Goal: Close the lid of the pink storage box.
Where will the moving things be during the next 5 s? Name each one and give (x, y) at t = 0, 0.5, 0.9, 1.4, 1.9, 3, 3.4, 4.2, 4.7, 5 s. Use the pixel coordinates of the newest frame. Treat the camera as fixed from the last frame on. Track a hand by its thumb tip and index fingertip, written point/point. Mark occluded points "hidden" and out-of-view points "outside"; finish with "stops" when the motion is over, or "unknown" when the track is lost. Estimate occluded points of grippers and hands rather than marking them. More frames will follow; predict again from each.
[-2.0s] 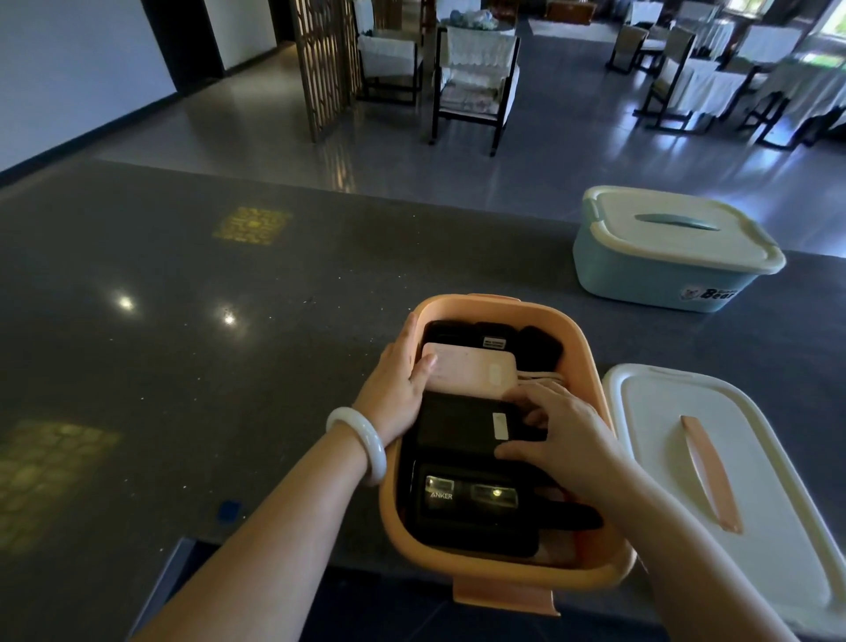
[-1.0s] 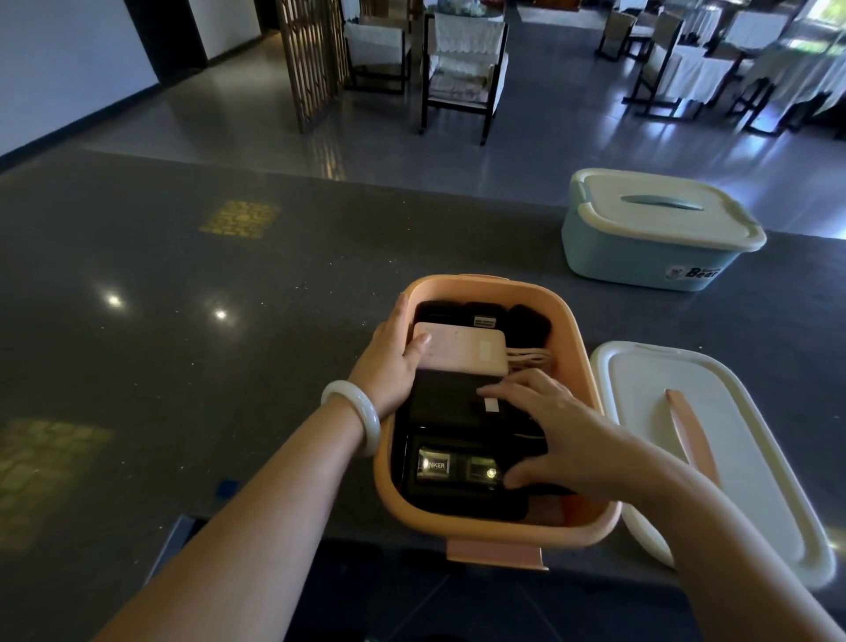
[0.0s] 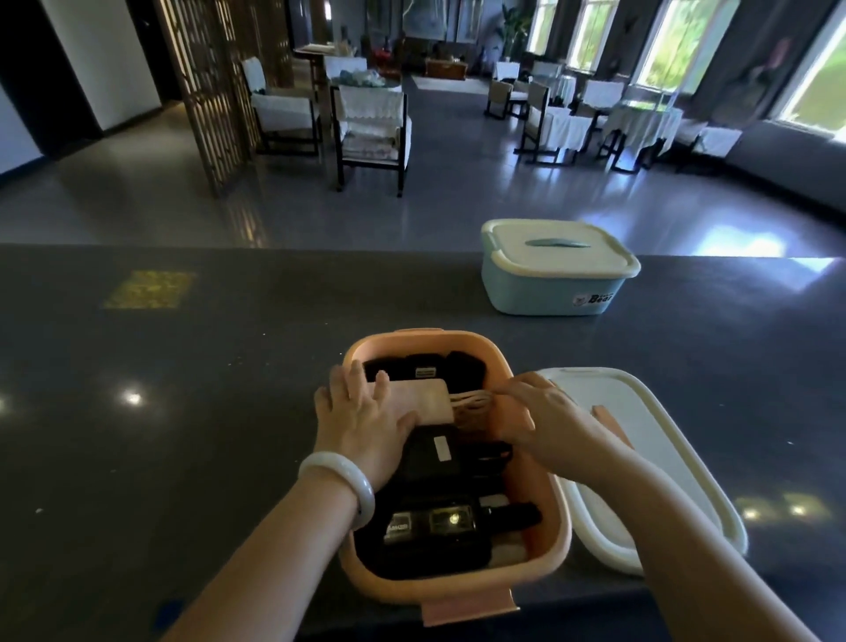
white lid with pink handle: (632, 461) (632, 461) (633, 459) (631, 450) (580, 380) (440, 440) (441, 453) (443, 450) stops
left hand: (415, 407)/(385, 367) (614, 410)/(583, 361) (589, 445)/(534, 426) (592, 438)/(540, 423) (527, 353)/(478, 339) (344, 430)/(332, 397) (448, 577)/(437, 473) (448, 603)/(441, 488) (448, 557)/(434, 459) (443, 392)/(425, 346)
right hand: (496, 422)/(487, 384) (627, 421)/(621, 382) (660, 451)/(674, 430) (665, 446)/(680, 415) (636, 362)/(632, 341) (524, 422)/(518, 389) (485, 527)/(478, 447) (490, 603)/(467, 491) (492, 582)/(464, 476) (465, 384)/(462, 345)

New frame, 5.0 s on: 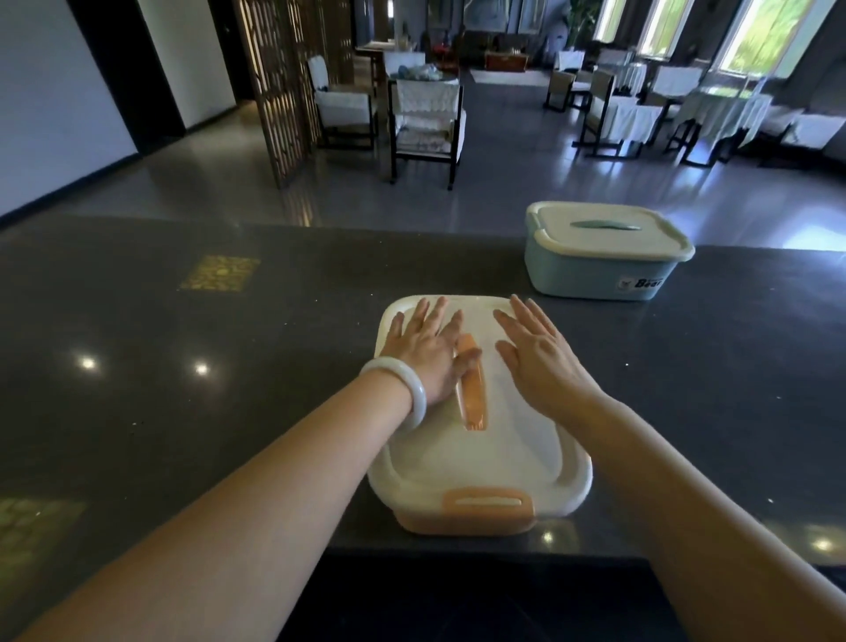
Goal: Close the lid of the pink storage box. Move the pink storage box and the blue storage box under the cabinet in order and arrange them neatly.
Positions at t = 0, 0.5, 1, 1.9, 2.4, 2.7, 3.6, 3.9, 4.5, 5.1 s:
pink storage box: (469, 470) (469, 470) (469, 470) (469, 470) (469, 470) (469, 470) (465, 445) (463, 446) (472, 481) (781, 565)
white lid with pink handle: (473, 397) (473, 397) (473, 397) (473, 397) (473, 397) (473, 397) (468, 418) (465, 418) (491, 450) outside
left hand: (475, 348)/(461, 308) (471, 346)/(455, 305) (472, 345)/(457, 306) (471, 347)/(455, 310) (471, 344)/(453, 311) (457, 369)/(434, 334) (379, 372)/(341, 338) (356, 405)/(335, 425) (382, 394)/(365, 424) (799, 446)/(749, 479)
right hand: (497, 341)/(496, 308) (465, 300)/(481, 270) (469, 304)/(462, 291) (473, 304)/(465, 284) (493, 315)/(491, 291) (510, 318)/(509, 298) (597, 365)/(602, 374) (556, 347)/(563, 372) (634, 458)/(622, 485) outside

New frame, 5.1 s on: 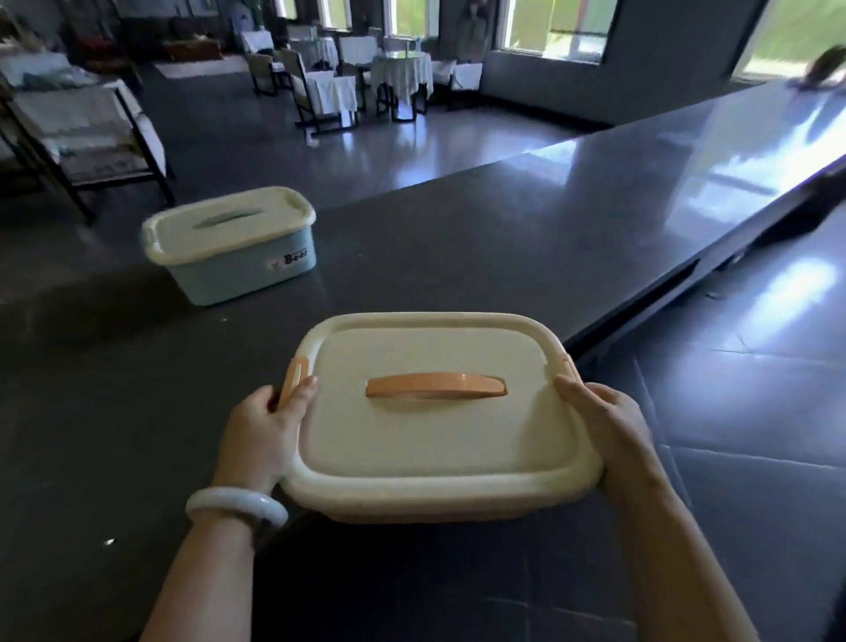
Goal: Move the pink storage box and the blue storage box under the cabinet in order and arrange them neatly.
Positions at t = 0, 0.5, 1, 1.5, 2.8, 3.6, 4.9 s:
pink storage box: (439, 437) (742, 379) outside outside outside outside outside
white lid with pink handle: (438, 402) (762, 345) outside outside outside outside outside
left hand: (312, 375)/(300, 420) (656, 286)/(640, 311) (809, 209)/(776, 227) outside outside outside outside
right hand: (552, 379)/(552, 406) outside outside outside outside outside outside

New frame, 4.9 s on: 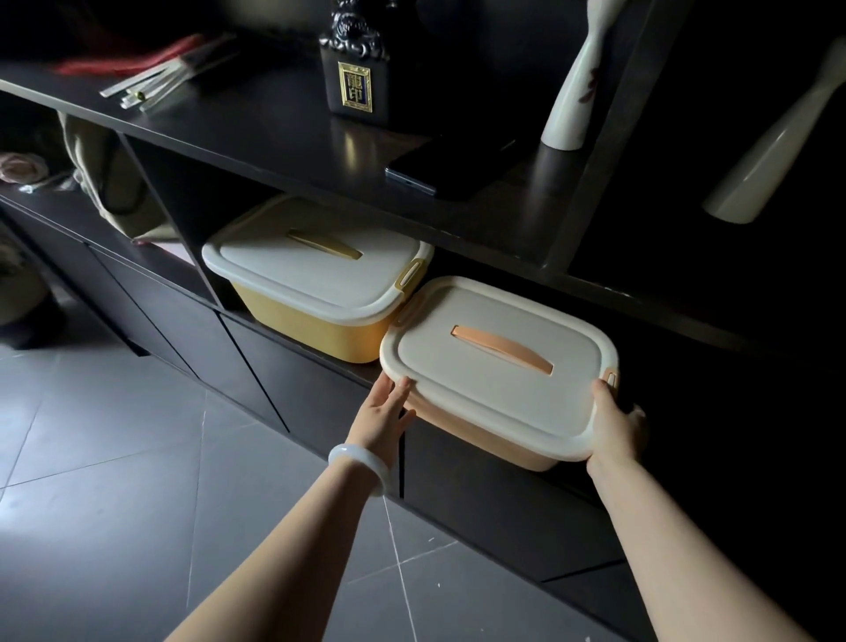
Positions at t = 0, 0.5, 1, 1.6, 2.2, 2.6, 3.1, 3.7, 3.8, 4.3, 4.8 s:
pink storage box: (494, 390) (493, 372) (491, 372) (493, 373) (493, 374) (491, 375) (513, 396) hidden hidden hidden hidden
white lid with pink handle: (498, 363) (496, 346) (495, 346) (497, 347) (497, 348) (497, 348) (525, 363) hidden hidden hidden hidden
left hand: (410, 377)/(410, 356) (411, 363)/(410, 351) (408, 360)/(410, 351) (413, 366)/(400, 366) (411, 365)/(397, 367) (420, 373)/(398, 372) (680, 512)/(682, 437) unknown
right hand: (597, 382)/(617, 398) (588, 362)/(600, 373) (586, 365)/(602, 381) (586, 366)/(605, 378) (584, 366)/(604, 378) (585, 369)/(603, 384) (749, 511)/(768, 478) unknown

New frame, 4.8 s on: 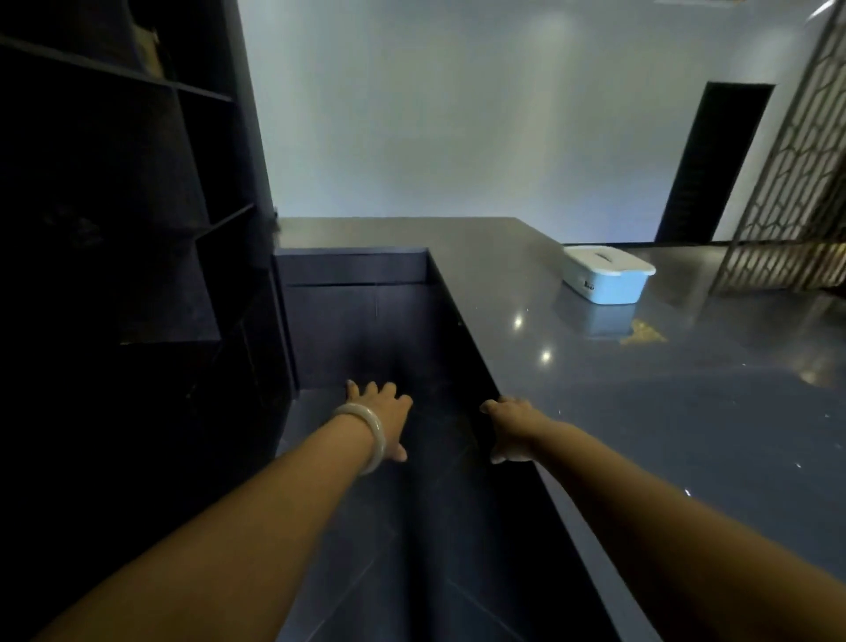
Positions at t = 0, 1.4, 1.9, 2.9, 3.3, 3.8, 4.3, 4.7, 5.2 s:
blue storage box with lid: (607, 274) (607, 274) (607, 274) (591, 277) (562, 284) (552, 314) (538, 414) (477, 584) outside
left hand: (403, 452)/(402, 399) (503, 270)/(514, 258) (559, 249)/(565, 243) (580, 249)/(573, 255) (556, 254)/(550, 261) (565, 278)/(558, 285) (594, 360)/(588, 365) (610, 532)/(615, 531) unknown
right hand: (491, 458)/(485, 409) (531, 279)/(546, 268) (595, 262)/(614, 261) (622, 273)/(623, 288) (588, 282)/(584, 296) (564, 317)/(555, 334) (509, 420)/(497, 439) (387, 589)/(367, 617) unknown

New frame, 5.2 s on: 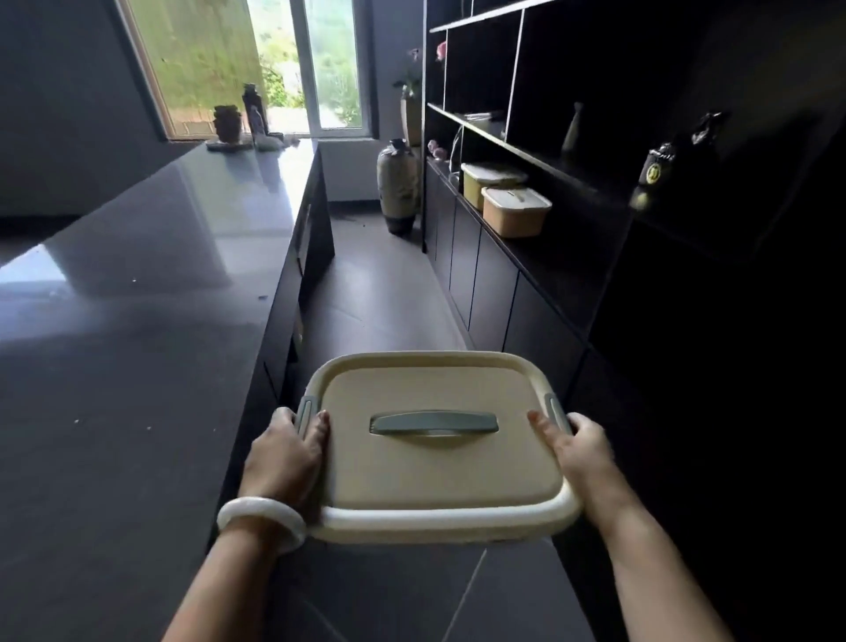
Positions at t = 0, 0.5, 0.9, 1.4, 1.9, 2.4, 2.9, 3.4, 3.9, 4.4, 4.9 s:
blue storage box with lid: (436, 449) (477, 310) (484, 271) (522, 253) (543, 255) (546, 253) (546, 244) stops
left hand: (322, 408)/(303, 430) (414, 275)/(401, 289) (437, 239)/(425, 249) (488, 218)/(478, 223) (523, 218)/(515, 224) (531, 220)/(523, 224) (511, 229)/(519, 223) (517, 236)/(526, 222) (517, 224)/(523, 222) (512, 221)/(511, 224) (513, 221)/(512, 223)
right hand: (525, 409)/(551, 415) (535, 280)/(559, 290) (530, 252)/(555, 265) (562, 244)/(580, 263) (577, 250)/(596, 273) (575, 252)/(589, 274) (576, 248)/(587, 269) stops

